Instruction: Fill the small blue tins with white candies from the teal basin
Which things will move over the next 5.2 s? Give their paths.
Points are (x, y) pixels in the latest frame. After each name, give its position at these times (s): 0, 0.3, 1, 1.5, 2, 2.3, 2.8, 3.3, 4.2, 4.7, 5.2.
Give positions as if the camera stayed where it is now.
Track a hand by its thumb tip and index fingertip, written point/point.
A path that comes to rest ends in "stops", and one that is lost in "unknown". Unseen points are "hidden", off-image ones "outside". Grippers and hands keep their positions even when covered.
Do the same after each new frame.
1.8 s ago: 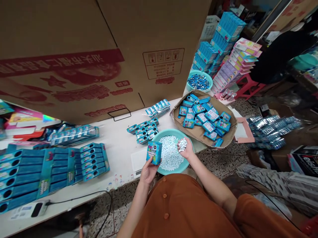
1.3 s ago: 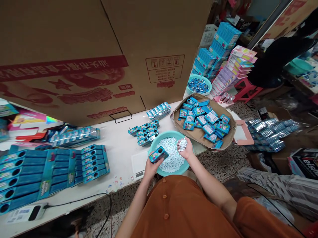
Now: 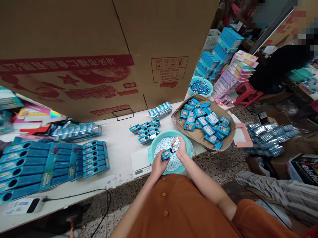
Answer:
small blue tin: (167, 154) (168, 154) (169, 154) (169, 154) (169, 154) (168, 153) (168, 152) (168, 152) (170, 153) (157, 160) (151, 165)
left hand: (168, 158)/(166, 150) (170, 158)/(166, 150) (169, 158)/(168, 150) (168, 158)/(168, 150) (172, 158)/(168, 151) (171, 158)/(167, 150) (170, 157)/(167, 149) (170, 155)/(167, 149) (172, 154)/(169, 148) (161, 161)/(156, 157) (156, 165)/(150, 163)
right hand: (178, 135)/(177, 141) (176, 137)/(175, 140) (180, 136)/(177, 141) (178, 136)/(177, 140) (175, 138)/(173, 143) (175, 138)/(173, 143) (174, 137)/(171, 144) (175, 136)/(172, 140) (177, 139)/(172, 140) (171, 145)/(172, 148) (163, 160)/(164, 157)

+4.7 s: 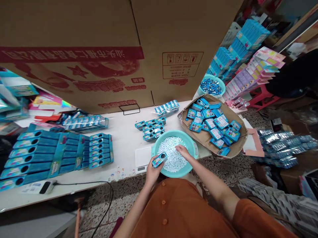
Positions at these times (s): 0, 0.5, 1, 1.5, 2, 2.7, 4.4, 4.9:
small blue tin: (160, 160) (154, 164) (162, 161) (168, 160) (167, 159) (169, 157) (129, 142) (137, 132)
handful of white candies: hidden hidden (177, 158) (181, 147) (175, 150) (176, 151) hidden hidden
left hand: (163, 162)/(159, 157) (159, 166)/(153, 163) (166, 164)/(160, 158) (168, 163)/(168, 156) (168, 162)/(167, 154) (171, 161)/(168, 153) (134, 143)/(128, 140) (139, 136)/(136, 131)
right hand: (176, 146)/(175, 149) (166, 160)/(167, 157) (175, 150)/(175, 155) (181, 140)/(181, 144) (176, 143)/(176, 149) (177, 143)/(177, 152) (179, 144)/(177, 150) (169, 153)/(169, 159)

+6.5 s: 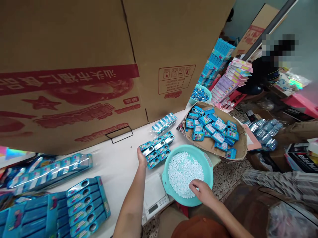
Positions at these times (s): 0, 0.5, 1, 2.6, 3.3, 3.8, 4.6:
left hand: (140, 147)/(146, 146) (138, 160)/(141, 161) (152, 158)/(147, 158) (141, 144)/(141, 145) (140, 144)/(147, 143) (150, 159)/(153, 160) (161, 157)/(158, 158)
right hand: (191, 185)/(191, 191) (192, 184)/(192, 190) (194, 181)/(193, 185) (203, 182)/(202, 185) (200, 189)/(200, 193) (199, 188)/(197, 190) (175, 146)/(178, 146)

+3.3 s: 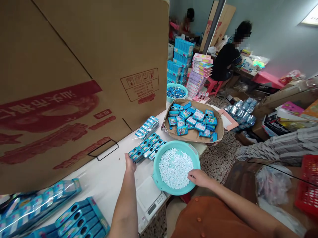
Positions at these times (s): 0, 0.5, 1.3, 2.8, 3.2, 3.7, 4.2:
small blue tin: (182, 130) (182, 130) (182, 130) (181, 124) (187, 129) (181, 169) (180, 187)
left hand: (126, 153)/(133, 150) (138, 164)/(143, 164) (150, 159)/(148, 161) (186, 130)/(186, 126) (187, 131)/(186, 128) (177, 166)/(175, 168) (180, 190)/(175, 189)
right hand: (189, 177)/(190, 180) (187, 176)/(187, 179) (161, 145)/(164, 145) (201, 151)/(199, 154) (201, 152)/(200, 154) (192, 161)/(191, 163) (182, 159)/(180, 158)

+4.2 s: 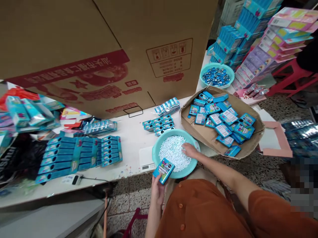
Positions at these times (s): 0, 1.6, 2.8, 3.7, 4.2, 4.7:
small blue tin: (164, 171) (158, 168) (170, 158) (170, 159) hidden hidden
handful of white candies: hidden (176, 158) (175, 150) (173, 152) stops
left hand: (161, 173)/(159, 169) (163, 171)/(157, 165) (170, 164)/(170, 154) (171, 161)/(168, 153) unknown
right hand: (182, 151)/(181, 148) (173, 151)/(173, 155) (176, 142)/(175, 146) (174, 141)/(173, 147) unknown

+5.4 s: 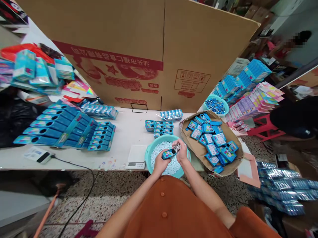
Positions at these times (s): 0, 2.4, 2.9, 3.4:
small blue tin: (169, 153) hidden hidden (167, 160)

